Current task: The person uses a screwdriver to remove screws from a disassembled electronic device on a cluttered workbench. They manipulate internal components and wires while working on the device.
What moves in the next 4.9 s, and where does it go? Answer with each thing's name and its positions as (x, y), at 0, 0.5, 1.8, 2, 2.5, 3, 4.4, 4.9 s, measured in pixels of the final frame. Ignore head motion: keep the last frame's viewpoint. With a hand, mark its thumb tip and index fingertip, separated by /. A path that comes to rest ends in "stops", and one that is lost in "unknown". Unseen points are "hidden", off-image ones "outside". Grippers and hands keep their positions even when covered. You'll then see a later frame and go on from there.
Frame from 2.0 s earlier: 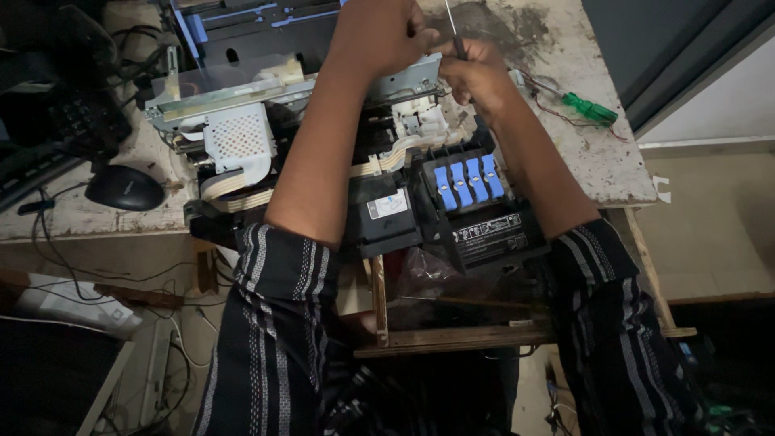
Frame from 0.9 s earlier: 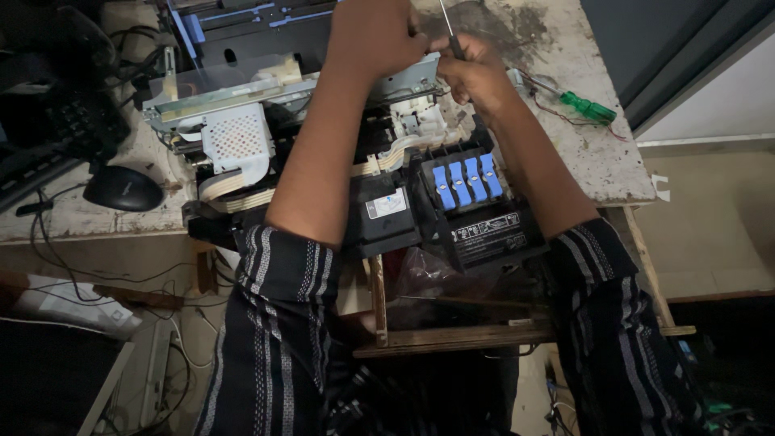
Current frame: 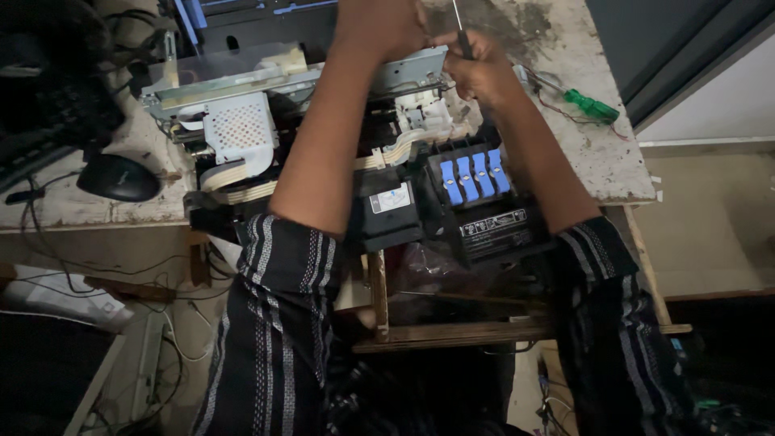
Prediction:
black-handled screwdriver: (464, 38) (463, 38) (462, 39) (500, 4) (555, 11) (471, 81) (459, 38) (474, 28)
left hand: (429, 44)/(416, 30) (429, 38)/(422, 28) (432, 36)/(416, 21) (415, 10)/(404, 8) (402, 11)/(393, 5) (399, 24)/(390, 14) (408, 40)/(400, 30) (419, 39)/(407, 33)
right hand: (443, 61)/(435, 44) (444, 59)/(434, 43) (445, 60)/(437, 39) (484, 19)/(500, 6) (526, 33)/(531, 22) (458, 90)/(461, 55) (455, 44)/outside (480, 29)/outside

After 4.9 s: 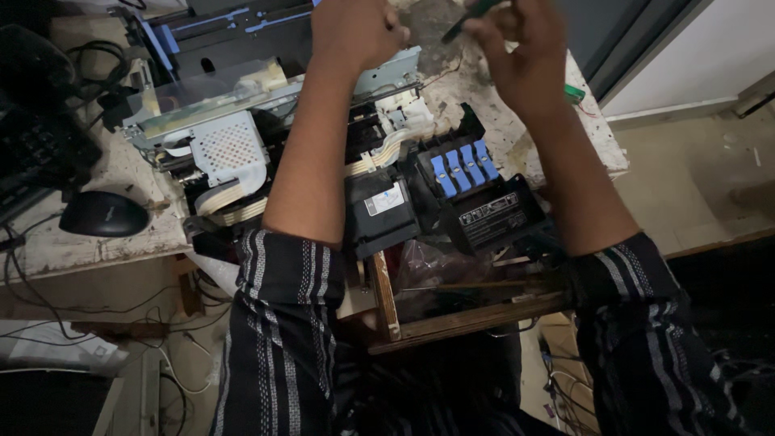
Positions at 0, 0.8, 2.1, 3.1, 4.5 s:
black-handled screwdriver: (465, 22) (471, 3) (475, 6) (486, 52) (462, 82)
right hand: (470, 22)/outside (490, 9)/outside (487, 6)/outside (500, 54)/(530, 30) (466, 91)/(483, 87)

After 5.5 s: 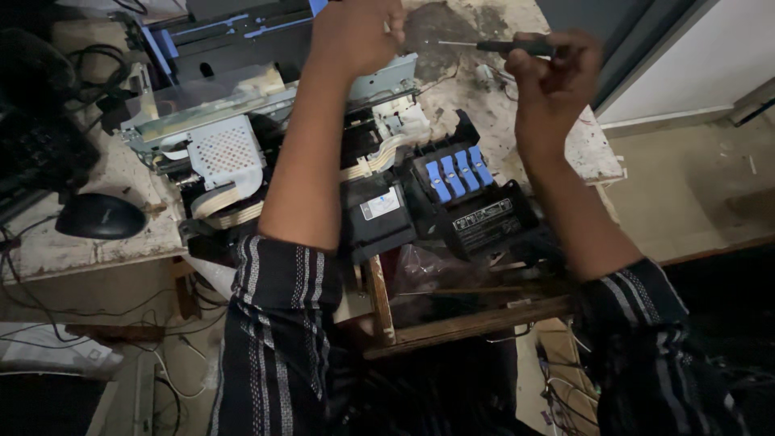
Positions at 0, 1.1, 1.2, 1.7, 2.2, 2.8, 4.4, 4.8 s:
black-handled screwdriver: (499, 46) (473, 48) (474, 48) (469, 84) (457, 96) (456, 97) (441, 100) (409, 104)
left hand: (397, 38)/(394, 28) (396, 49)/(398, 42) (395, 47)/(399, 40) (393, 50)/(381, 39) (395, 48)/(379, 28) (393, 43)/(384, 19) (387, 36)/(378, 25) unknown
right hand: (516, 56)/(552, 41) (488, 60)/(511, 52) (489, 61)/(511, 53) (482, 96)/(498, 88) (472, 105)/(477, 106) (483, 114)/(478, 111) (448, 121)/(469, 115) (417, 120)/(436, 108)

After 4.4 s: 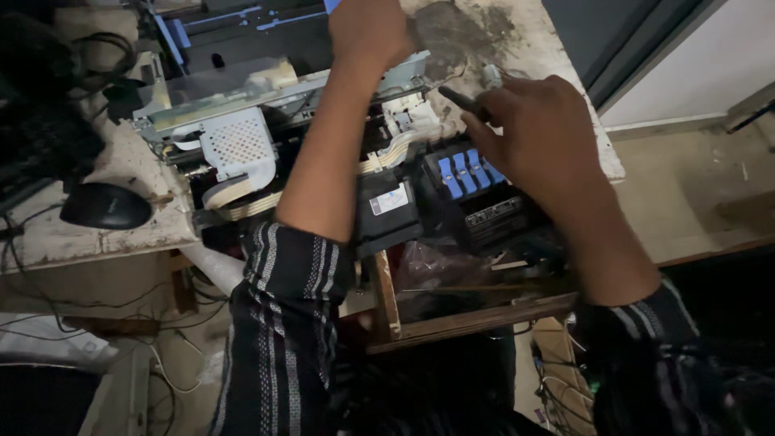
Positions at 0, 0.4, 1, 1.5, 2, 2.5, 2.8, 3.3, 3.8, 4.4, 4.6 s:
black-handled screwdriver: (458, 99) (426, 102) (421, 96) (418, 96) (427, 97) (426, 96) (424, 98) (419, 98) hidden hidden hidden
right hand: (465, 120)/(484, 114) (435, 118)/(452, 106) (445, 125)/(449, 114) (429, 107)/(432, 103) (425, 106)/(455, 104) (422, 104)/(455, 104) (423, 125)/(445, 91) (425, 106)/(442, 109) (427, 104)/(429, 89) (433, 106)/(430, 108) (424, 99)/(422, 92)

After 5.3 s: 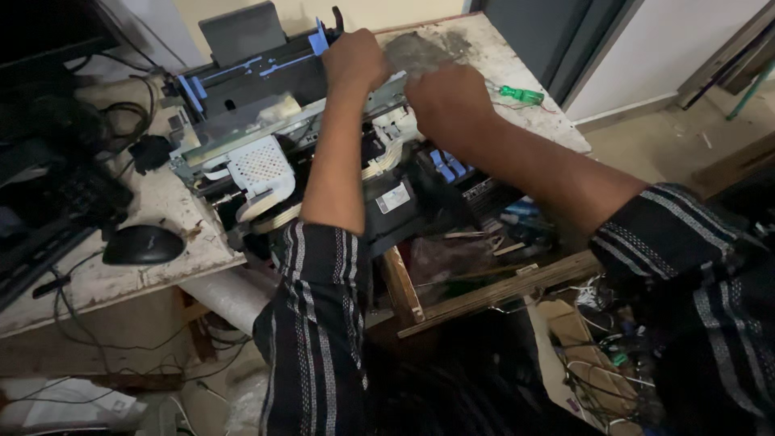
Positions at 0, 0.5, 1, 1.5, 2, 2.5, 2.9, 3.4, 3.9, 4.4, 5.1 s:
left hand: (376, 59)/(369, 55) (381, 58)/(370, 54) (379, 60)/(367, 57) (378, 60)/(365, 57) (378, 55)/(368, 55) (382, 56)/(367, 59) (378, 57)/(367, 55) (381, 59)/(367, 57) (378, 63)/(366, 59) (378, 63)/(366, 59) (391, 67)/(371, 62)
right hand: (428, 100)/(424, 94) (418, 103)/(417, 101) (424, 105)/(423, 107) (412, 101)/(413, 100) (426, 116)/(425, 96) (419, 108)/(419, 105) stops

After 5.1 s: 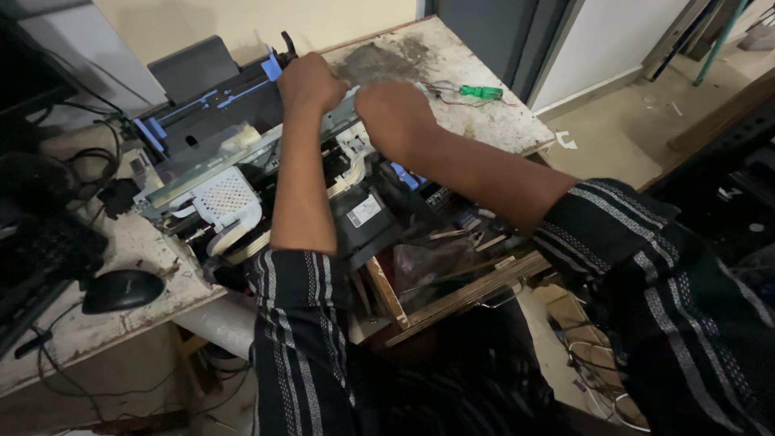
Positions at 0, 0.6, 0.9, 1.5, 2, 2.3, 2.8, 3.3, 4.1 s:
black-handled screwdriver: hidden hidden hidden hidden hidden hidden hidden (461, 53) (465, 130)
left hand: (348, 83)/(328, 81) (348, 84)/(325, 79) (348, 86)/(324, 80) (341, 86)/(325, 80) (350, 87)/(329, 84) (349, 85)/(332, 82) (348, 82)/(329, 83) (348, 82)/(343, 79) (357, 74)/(346, 68)
right hand: (381, 118)/(374, 119) (386, 119)/(381, 120) (378, 116)/(380, 119) (373, 115)/(374, 120) (373, 110)/(371, 113) (384, 120)/(382, 121) (377, 111)/(377, 116) (452, 62)/(463, 65) (464, 144)/(460, 140)

